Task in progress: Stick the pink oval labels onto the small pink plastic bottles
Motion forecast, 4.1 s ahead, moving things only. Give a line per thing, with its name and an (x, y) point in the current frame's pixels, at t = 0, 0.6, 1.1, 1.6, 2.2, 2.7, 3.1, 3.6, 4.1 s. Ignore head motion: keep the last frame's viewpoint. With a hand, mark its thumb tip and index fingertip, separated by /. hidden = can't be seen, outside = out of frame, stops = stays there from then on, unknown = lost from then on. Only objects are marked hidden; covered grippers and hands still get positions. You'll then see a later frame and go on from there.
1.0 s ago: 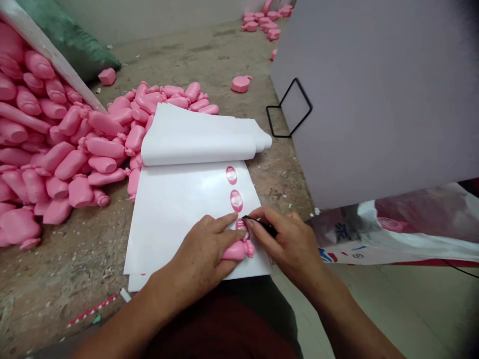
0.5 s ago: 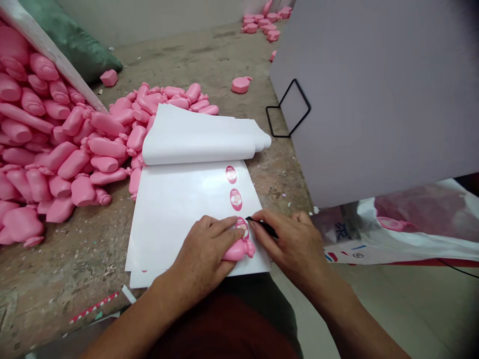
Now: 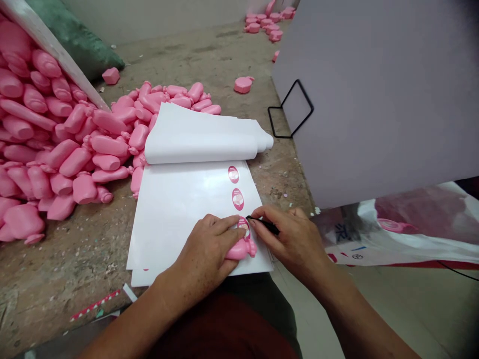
black craft knife: (266, 225) (267, 228) (261, 222) (331, 284) (248, 264) (248, 253) (244, 267) (246, 262) (231, 252)
small pink plastic bottle: (238, 249) (214, 221) hidden hidden (209, 262) (180, 246) (179, 250) (189, 262) (168, 247)
pink oval label: (243, 228) (242, 231) (246, 229) (282, 286) (214, 282) (210, 261) (212, 267) (211, 268) (197, 260)
left hand: (241, 251)/(250, 231) (237, 224)/(233, 215) unknown
right hand: (254, 217)/(254, 222) (257, 221)/(256, 225) (248, 224)/(262, 223) (307, 288)/(314, 285) (219, 265)/(232, 275) (227, 251)/(234, 252) (208, 269)/(224, 270) (207, 264)/(223, 273) (197, 253)/(207, 265)

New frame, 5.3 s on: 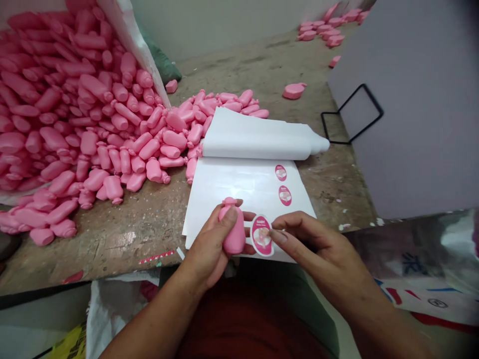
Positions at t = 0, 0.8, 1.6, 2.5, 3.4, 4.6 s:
black craft knife: (293, 234) (275, 234) (274, 232) (275, 232) (275, 233) (282, 221)
small pink plastic bottle: (232, 227) (239, 231) stops
pink oval label: (262, 235) (244, 235) (244, 233) (245, 234) (244, 232) (240, 231)
left hand: (238, 204)/(241, 203) (225, 201)/(252, 206) (226, 201)/(253, 207) (225, 202)/(252, 206) (231, 201)/(250, 205) (251, 241)/(248, 210)
right hand: (268, 229)/(270, 238) (252, 230)/(256, 239) (250, 228)/(253, 239) (249, 227)/(254, 238) (249, 227)/(255, 236) (272, 221)/(265, 213)

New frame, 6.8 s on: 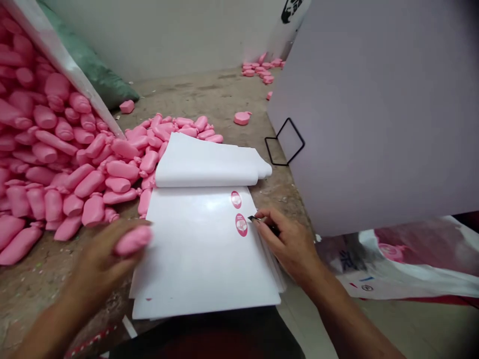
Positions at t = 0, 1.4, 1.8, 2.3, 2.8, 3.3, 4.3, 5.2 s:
black craft knife: (265, 223) (260, 221) (263, 221) (259, 220) (279, 234) hidden hidden hidden
small pink plastic bottle: (133, 240) (240, 242) (231, 236) (230, 246) (213, 227) (198, 278) (197, 282) (195, 283)
pink oval label: (241, 224) (241, 224) (241, 224) (242, 226) (253, 247) (206, 292) (205, 288) (204, 285)
left hand: (162, 241)/(169, 230) (228, 247)/(247, 227) (222, 246)/(244, 231) (220, 253)/(240, 245) (230, 240)/(228, 223) (174, 237)/(209, 240) (176, 244)/(210, 242) (195, 258)/(208, 245)
right hand: (257, 222)/(254, 221) (253, 215)/(251, 221) (254, 216)/(252, 218) (247, 215)/(257, 222) (263, 231)/(274, 246) (205, 271)/(227, 287) (205, 266)/(224, 283) (204, 267)/(223, 279)

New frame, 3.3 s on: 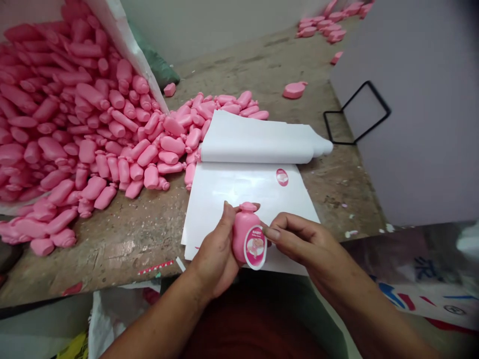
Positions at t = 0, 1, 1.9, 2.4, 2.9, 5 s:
small pink plastic bottle: (247, 235) (248, 237) (247, 236) (248, 236) (246, 236) (84, 351)
left hand: (225, 198)/(257, 206) (231, 200)/(258, 208) (251, 213)/(258, 209) (259, 229)/(259, 212) (263, 243)/(256, 211) (73, 296)/(79, 286)
right hand: (260, 226)/(278, 246) (258, 223)/(274, 243) (257, 224)/(273, 240) (256, 221)/(274, 237) (253, 223)/(270, 238) unknown

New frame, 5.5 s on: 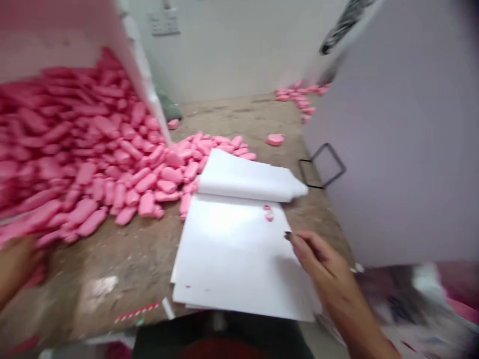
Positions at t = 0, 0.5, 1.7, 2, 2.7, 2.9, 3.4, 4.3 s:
black craft knife: hidden (297, 232) (295, 215) (294, 214) (322, 218) (314, 232) (289, 278) (263, 273)
small pink plastic bottle: hidden hidden (277, 231) (277, 231) (253, 192) (250, 216) (223, 253) (231, 268)
pink oval label: (269, 212) (269, 212) (269, 212) (274, 215) (296, 223) (286, 244) (246, 271) (235, 283)
right hand: (294, 239)/(288, 243) (288, 227)/(281, 225) (287, 212)/(283, 213) (286, 210)/(281, 211) (305, 212)/(315, 230) (297, 231)/(302, 248) (263, 270)/(268, 271) (238, 271)/(235, 276)

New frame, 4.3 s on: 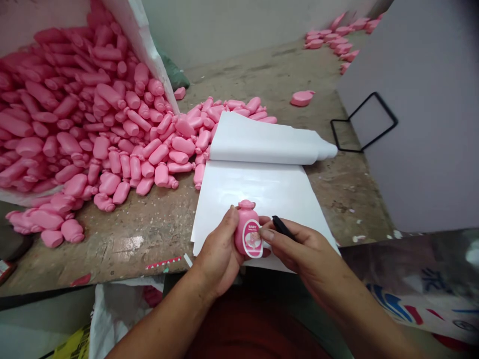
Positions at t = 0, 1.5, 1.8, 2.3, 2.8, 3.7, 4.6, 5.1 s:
black craft knife: (283, 228) (279, 225) (278, 225) (277, 226) (277, 227) (292, 225) (266, 251) (255, 261)
small pink plastic bottle: (247, 228) (247, 230) (246, 229) (245, 230) (243, 229) (245, 234) (140, 301) hidden
left hand: (233, 205)/(253, 206) (233, 207)/(253, 209) (233, 207)/(252, 207) (232, 207)/(251, 207) (254, 219)/(253, 210) (260, 246)/(250, 213) (156, 298)/(165, 282) (192, 233)/(196, 219)
right hand: (255, 226)/(252, 234) (254, 224)/(256, 235) (252, 225)/(257, 236) (251, 226)/(260, 237) (252, 225)/(258, 236) (269, 222)/(270, 227) unknown

